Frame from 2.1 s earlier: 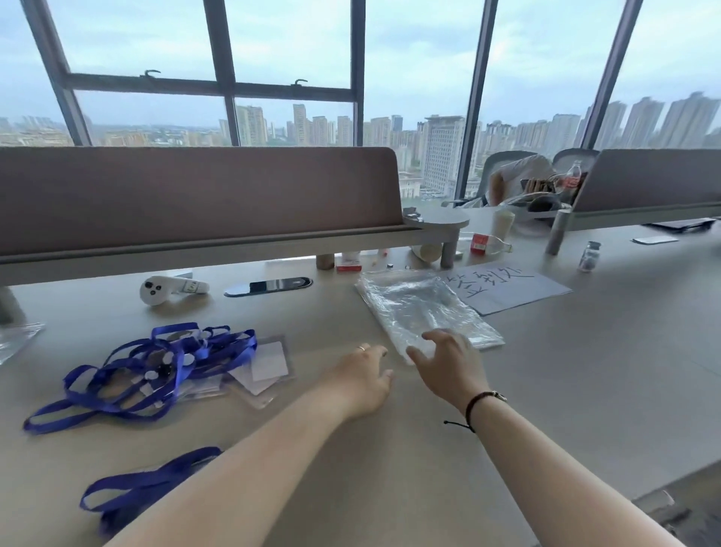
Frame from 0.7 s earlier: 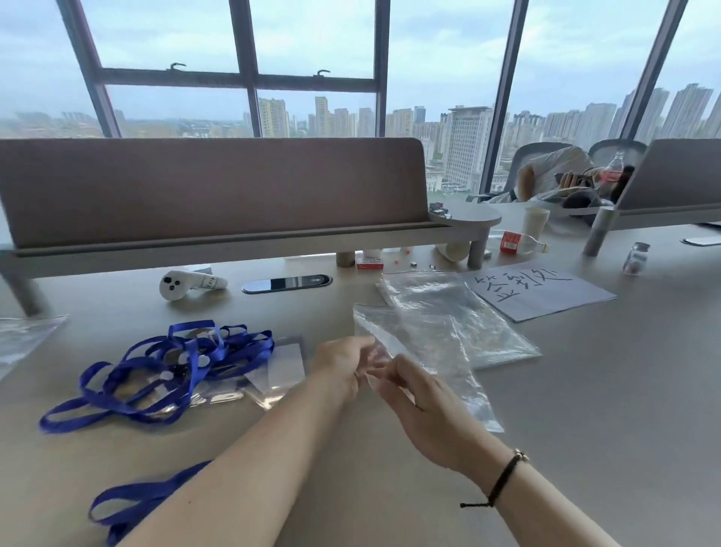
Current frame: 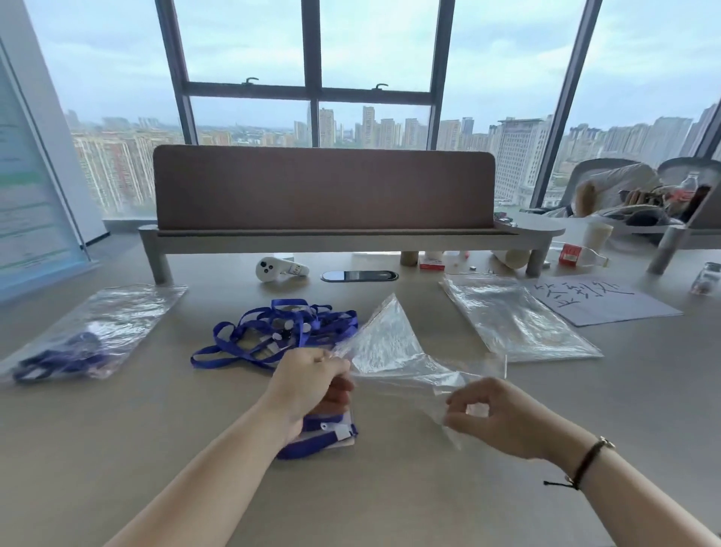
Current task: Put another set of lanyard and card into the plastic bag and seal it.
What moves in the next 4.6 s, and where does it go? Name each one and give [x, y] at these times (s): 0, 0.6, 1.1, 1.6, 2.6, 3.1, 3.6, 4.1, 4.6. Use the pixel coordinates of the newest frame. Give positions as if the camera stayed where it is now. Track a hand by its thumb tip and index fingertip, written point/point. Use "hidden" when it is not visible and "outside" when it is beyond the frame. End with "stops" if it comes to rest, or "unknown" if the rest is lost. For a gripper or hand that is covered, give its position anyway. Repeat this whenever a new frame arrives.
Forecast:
clear zip plastic bag: [406, 363] [435, 389] [428, 401] [431, 401] [423, 385] [420, 384] [414, 387] [419, 397] [414, 391]
blue lanyard with card holder: [319, 434] [319, 434] [319, 434] [319, 434] [313, 429] [307, 412] [296, 390] [314, 399] [340, 401]
left hand: [344, 367]/[349, 378] [382, 400]/[368, 367] [351, 372]/[365, 386] [371, 382]/[359, 394] [307, 456]/[315, 396] [310, 448]/[303, 395] [306, 407]/[308, 370] [323, 412]/[308, 365] [320, 406]/[329, 402]
right hand: [443, 419]/[457, 429] [364, 358]/[386, 382] [347, 405]/[362, 415] [349, 406]/[373, 413] [381, 402]/[389, 421] [378, 400]/[387, 415] [355, 396]/[360, 410] [345, 388]/[350, 405] [358, 377]/[359, 392]

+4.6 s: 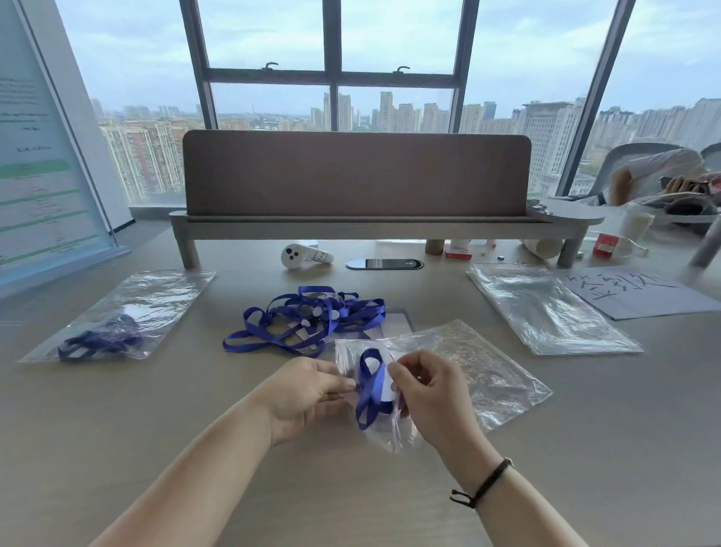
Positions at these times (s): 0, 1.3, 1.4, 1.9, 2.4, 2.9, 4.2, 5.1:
clear zip plastic bag: [451, 381] [369, 347] [361, 334] [357, 336] [332, 321] [315, 320] [122, 305] [114, 308]
blue lanyard with card holder: [373, 389] [319, 358] [312, 345] [308, 365] [290, 379] [278, 396] [85, 333] [47, 329]
left hand: [353, 393]/[361, 390] [318, 294]/[320, 289] [300, 288]/[301, 286] [289, 283]/[290, 245] [291, 290]/[294, 292] [267, 301]/[278, 303] [70, 285]/[49, 288] [125, 316]/[133, 307]
right hand: [393, 366]/[394, 381] [358, 255]/[367, 261] [364, 243]/[367, 250] [382, 223]/[375, 229] [391, 223]/[381, 227] [369, 277]/[358, 278] [182, 266]/[181, 269] [133, 318]/[140, 303]

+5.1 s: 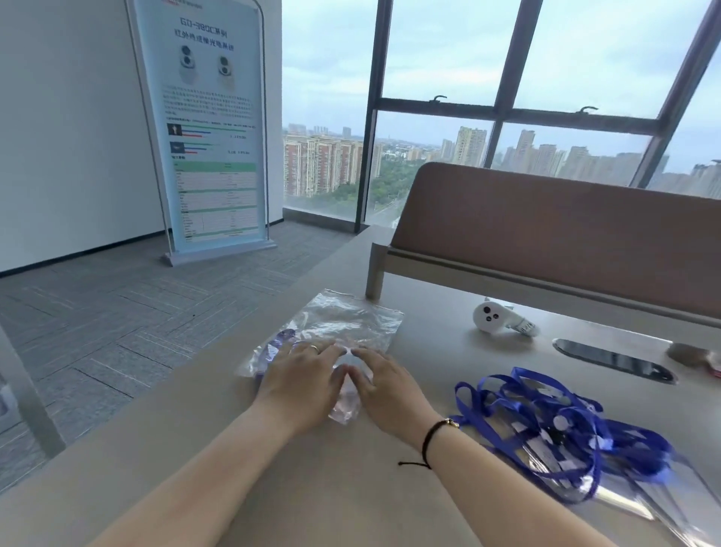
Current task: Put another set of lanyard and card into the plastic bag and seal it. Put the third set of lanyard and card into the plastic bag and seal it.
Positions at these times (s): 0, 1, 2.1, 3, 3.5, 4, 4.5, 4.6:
blue lanyard with white clip: hidden [605, 461] outside outside [697, 525] [613, 480] [710, 524] outside
left hand: [346, 360]/[344, 345] [622, 512]/[629, 484] outside outside/[693, 527] outside [677, 500]/[667, 499] outside outside
right hand: [351, 363]/[352, 343] outside/[695, 510] [640, 507]/[642, 501] outside/[677, 529] outside outside outside outside

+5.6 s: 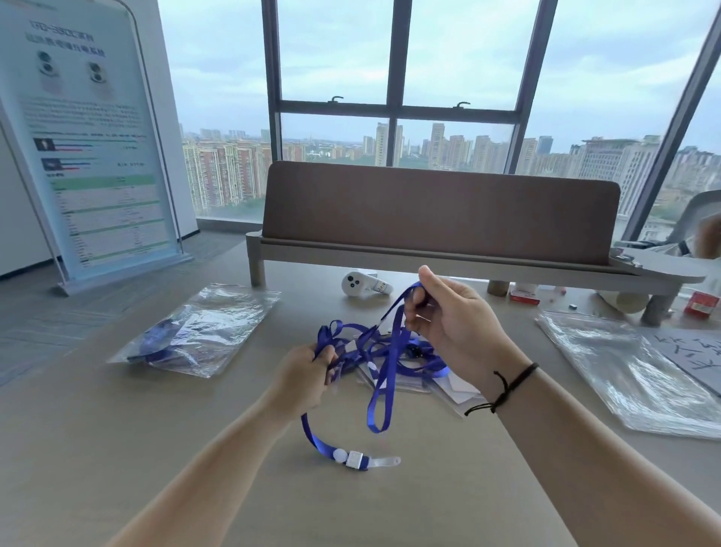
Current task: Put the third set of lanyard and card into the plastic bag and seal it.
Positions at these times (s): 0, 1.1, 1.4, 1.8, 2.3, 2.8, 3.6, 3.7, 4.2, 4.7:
blue lanyard with white clip: [322, 378] [300, 372] [322, 394] [404, 443] [445, 469] [431, 480] [384, 532] [384, 532] [411, 528] [411, 528]
blue lanyard with white clip: [391, 355] [386, 374] [377, 385] stops
clear card holder with white card: [462, 383] [462, 383] [462, 383] [462, 383] [467, 369] [511, 411] [415, 489] [417, 488] [423, 495] [423, 495]
left hand: [328, 349]/[328, 373] [310, 332]/[321, 345] [346, 359]/[339, 383] [416, 455]/[397, 452] [472, 504]/[441, 425] [429, 487]/[430, 443] outside/[389, 483] outside/[390, 477] [509, 411]/[512, 401] [612, 412]/[592, 394]
right hand: [417, 271]/[417, 303] [390, 325]/[395, 321] [358, 455]/[368, 448] [408, 453]/[419, 463] [444, 382]/[479, 379] [507, 428]/[535, 416] [467, 545]/[454, 513] [468, 543]/[454, 510] [570, 437]/[567, 433] [614, 403]/[624, 405]

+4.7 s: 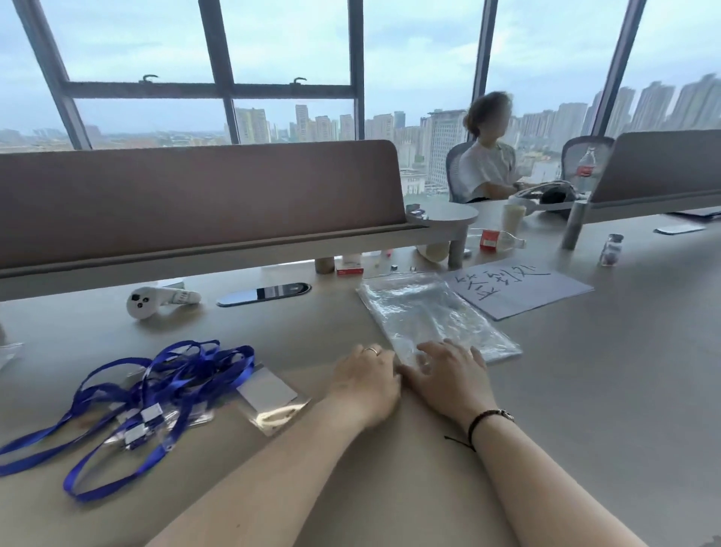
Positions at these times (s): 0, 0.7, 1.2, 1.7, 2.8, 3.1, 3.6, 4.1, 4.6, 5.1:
clear zip plastic bag: [434, 318] [436, 321] [396, 340] [335, 352] [348, 451] [333, 442] [344, 439] [348, 436] [367, 430] [366, 427]
left hand: [401, 371]/[390, 356] [403, 335]/[395, 366] [362, 329]/[359, 330] [261, 333]/[264, 334] [198, 470]/[192, 463] [179, 484]/[176, 490] outside outside outside/[176, 511] outside/[161, 506]
right hand: [401, 361]/[417, 357] [418, 345]/[418, 348] [375, 369]/[379, 376] [398, 372]/[399, 376] [198, 475]/[208, 463] [249, 448]/[247, 445] [232, 479]/[229, 481] [238, 480]/[234, 487] [263, 463]/[260, 469] [260, 463]/[257, 470]

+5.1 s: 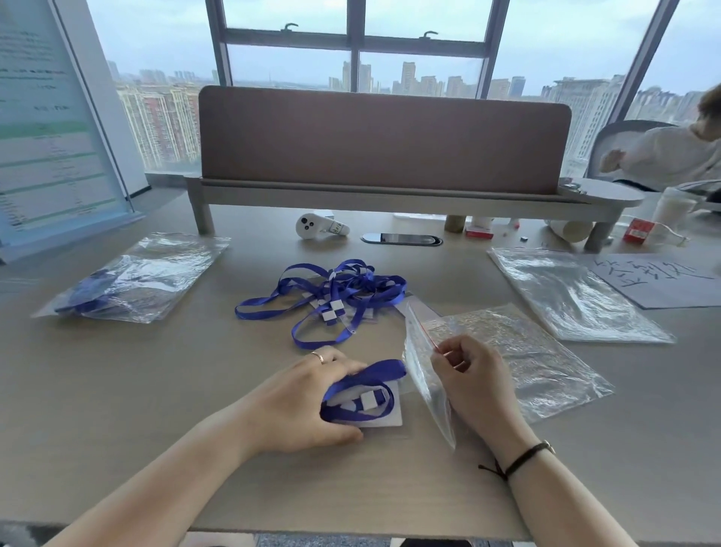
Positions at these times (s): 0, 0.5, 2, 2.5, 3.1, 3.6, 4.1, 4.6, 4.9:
blue lanyard with white clip: [360, 392] [342, 370] [403, 385] [411, 378] [395, 368] [375, 326] [367, 328] [316, 344] [348, 353]
clear card holder with white card: [374, 406] [356, 389] [427, 389] [430, 389] [417, 380] [399, 366] [388, 378] [330, 363] [345, 368]
clear zip plastic bag: [505, 363] [498, 368] [517, 375] [517, 373] [464, 376] [417, 358] [399, 334] [343, 273] [354, 296]
left hand: [366, 434]/[375, 360] [354, 408]/[346, 357] [378, 366]/[383, 344] [392, 381]/[414, 389] [393, 337]/[387, 334] [353, 272]/[345, 269] [309, 243]/[306, 229] [267, 153]/[258, 145] [314, 327]/[327, 315]
right hand: [435, 357]/[436, 360] [421, 364]/[424, 367] [442, 340]/[441, 343] [456, 332]/[453, 338] [408, 315]/[413, 303] [421, 248]/[430, 262] [442, 214]/[441, 221] [441, 188]/[432, 182] [430, 195]/[423, 192]

